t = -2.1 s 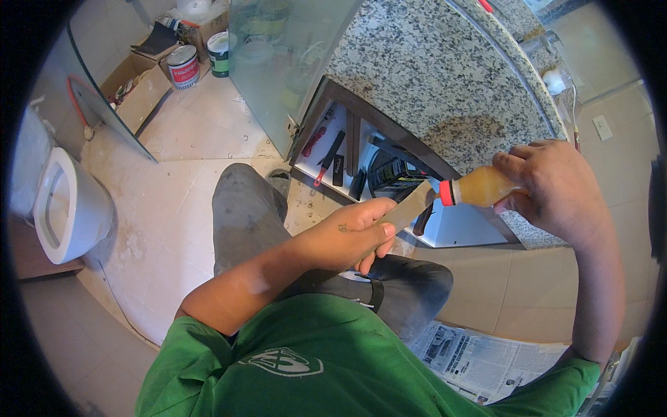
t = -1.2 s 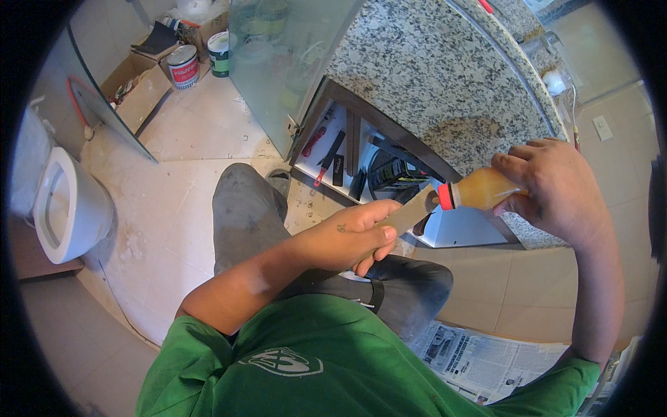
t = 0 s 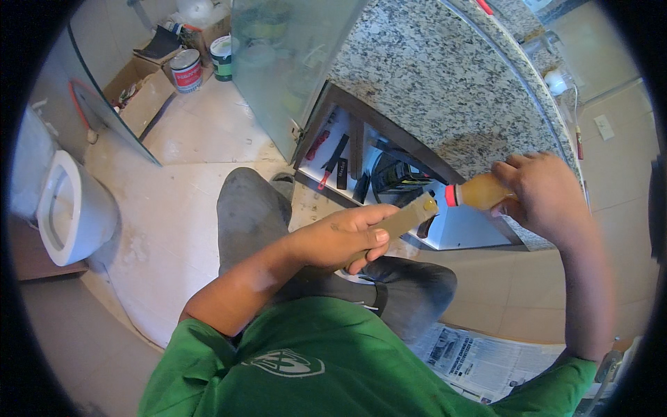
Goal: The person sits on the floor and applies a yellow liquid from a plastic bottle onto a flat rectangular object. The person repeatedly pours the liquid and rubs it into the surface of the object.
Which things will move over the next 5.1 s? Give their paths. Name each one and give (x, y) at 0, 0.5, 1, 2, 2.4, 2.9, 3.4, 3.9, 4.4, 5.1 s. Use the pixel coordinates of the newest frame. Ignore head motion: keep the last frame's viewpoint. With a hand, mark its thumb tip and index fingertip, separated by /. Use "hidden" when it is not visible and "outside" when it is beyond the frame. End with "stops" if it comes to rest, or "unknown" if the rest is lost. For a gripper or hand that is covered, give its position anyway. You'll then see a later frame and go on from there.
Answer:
plastic bottle of yellow liquid with red cap: (488, 191) (430, 262) (417, 263) stops
flat tan rectangular strip: (386, 231) (330, 179) (339, 177) (321, 161) (321, 160) (325, 170) (346, 166) (344, 179) (337, 164) (331, 152)
left hand: (390, 233)/(405, 223) (347, 153)/(355, 151) (352, 149)/(361, 143) (337, 129)/(345, 127) (337, 127)/(344, 125) (341, 138)/(347, 137) (348, 121)/(355, 124) (345, 139)/(353, 141) (349, 130)/(355, 132) (346, 123)/(353, 125)
right hand: (504, 213)/(504, 178) (427, 272)/(430, 251) (428, 264)/(418, 253) (423, 265)/(414, 253) stops

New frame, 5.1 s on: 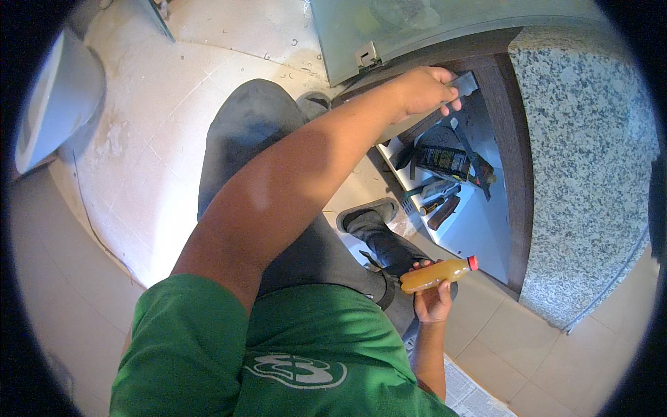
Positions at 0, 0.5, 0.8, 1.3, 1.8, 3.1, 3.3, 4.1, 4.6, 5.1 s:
left hand: (459, 95)/(461, 100) (456, 95)/(455, 100) (451, 98)/(456, 102) (446, 98)/(451, 104) (453, 96)/(457, 100) (451, 98)/(458, 98) (451, 98)/(458, 99) (452, 97)/(460, 97) (451, 111)/(457, 111) (464, 110)/(465, 114)

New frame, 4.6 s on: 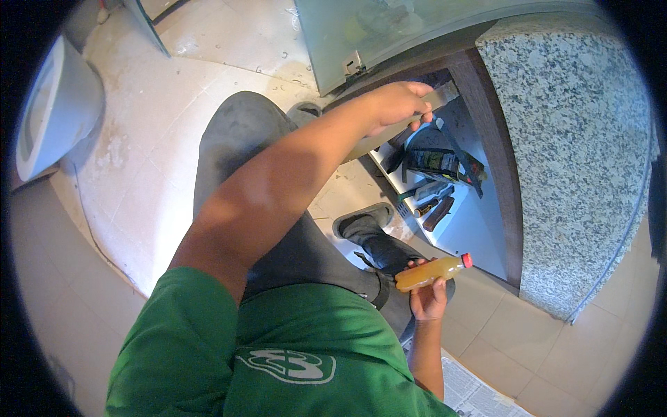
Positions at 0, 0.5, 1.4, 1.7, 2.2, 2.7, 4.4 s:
flat tan rectangular strip: (399, 125) (404, 127) (403, 138) (407, 139) (413, 140) (408, 154) (411, 138)
left hand: (432, 110)/(439, 110) (445, 108)/(447, 112) (437, 123)/(440, 127) (443, 117)/(446, 121) (451, 119)/(453, 123) (441, 136)/(446, 139) (453, 117)/(452, 121)

